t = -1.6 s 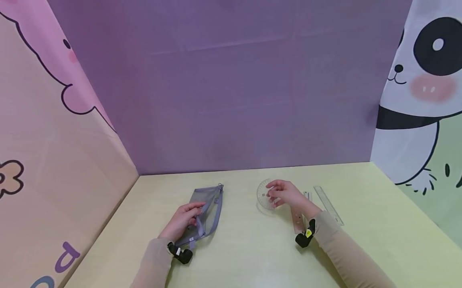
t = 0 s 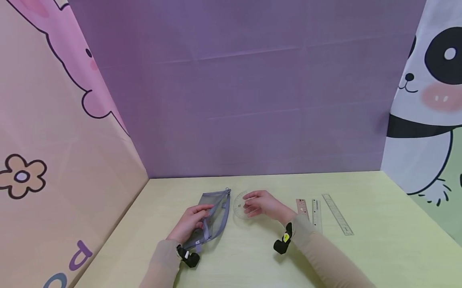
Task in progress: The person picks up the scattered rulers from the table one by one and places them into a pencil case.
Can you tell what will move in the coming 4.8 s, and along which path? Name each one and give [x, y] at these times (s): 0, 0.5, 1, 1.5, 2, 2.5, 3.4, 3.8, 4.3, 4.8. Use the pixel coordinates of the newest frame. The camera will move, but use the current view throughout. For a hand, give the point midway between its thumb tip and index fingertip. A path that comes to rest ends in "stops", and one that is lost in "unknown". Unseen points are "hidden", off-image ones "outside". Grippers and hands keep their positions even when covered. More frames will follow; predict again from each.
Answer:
clear round protractor: [243, 206] [234, 209] [223, 211] [219, 213] hidden hidden hidden hidden hidden hidden
pink patterned ruler: [303, 213] [303, 213] [303, 213] [303, 213] [303, 213] [303, 213] [303, 213] [303, 213] [308, 221] [309, 221]
right hand: [238, 199] [228, 203] [220, 203] [217, 201] [218, 202] [228, 199] [287, 195] [290, 204] [292, 209] [290, 211]

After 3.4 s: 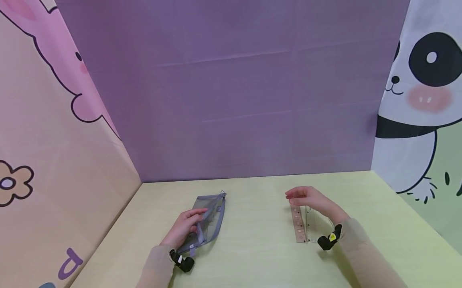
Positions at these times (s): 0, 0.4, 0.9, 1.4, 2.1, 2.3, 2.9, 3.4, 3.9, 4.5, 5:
pink patterned ruler: [298, 222] [298, 222] [298, 221] [299, 221] [297, 218] [297, 218] [297, 219] [295, 218] [292, 218] [292, 215] [293, 212]
right hand: [280, 196] [284, 205] [286, 210] [284, 212] [283, 204] [284, 207] [284, 213] [283, 210] [281, 201] stops

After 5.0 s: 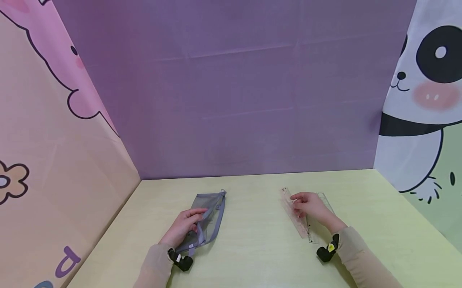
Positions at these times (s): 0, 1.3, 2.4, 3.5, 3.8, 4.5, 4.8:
pink patterned ruler: [294, 213] [296, 209] [293, 208] [287, 204] [283, 203] [275, 204] [271, 205]
right hand: [283, 200] [286, 196] [286, 197] [278, 193] [275, 193] [266, 193] [262, 194]

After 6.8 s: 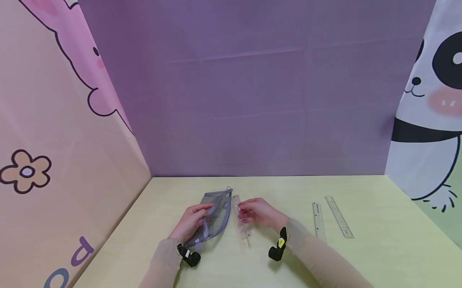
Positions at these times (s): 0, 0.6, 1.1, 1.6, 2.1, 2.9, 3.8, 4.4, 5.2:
pink patterned ruler: [242, 216] [231, 219] [223, 219] [217, 221] hidden hidden hidden hidden hidden
right hand: [232, 206] [223, 206] [216, 205] [212, 207] [210, 211] [222, 205] [289, 190] [309, 199] [306, 208]

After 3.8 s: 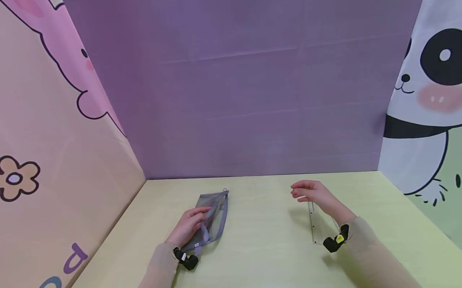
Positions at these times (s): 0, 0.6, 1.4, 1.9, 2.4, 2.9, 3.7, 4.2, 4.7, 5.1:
clear gray-tinted ruler: [334, 215] [334, 215] [335, 208] [337, 205] [335, 203] [333, 202] [332, 212] stops
right hand: [284, 188] [304, 197] [301, 206] [301, 213] [298, 210] [300, 215] [298, 204] [302, 201] [301, 208] [302, 207]

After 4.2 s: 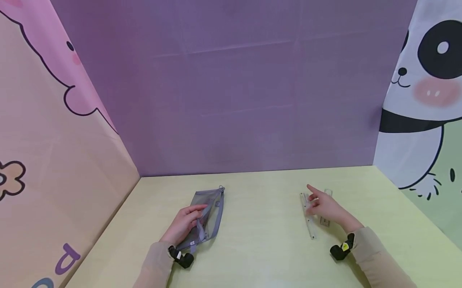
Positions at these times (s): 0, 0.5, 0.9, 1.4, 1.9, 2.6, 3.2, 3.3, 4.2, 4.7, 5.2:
clear ruler with black marks: [309, 215] [312, 214] [312, 212] [313, 207] [311, 206] [310, 206] [305, 208] [304, 207] [294, 206] [289, 205] [283, 205]
right hand: [298, 197] [297, 203] [298, 203] [299, 196] [299, 196] [299, 196] [295, 197] [294, 197] [283, 196] [278, 196] [273, 195]

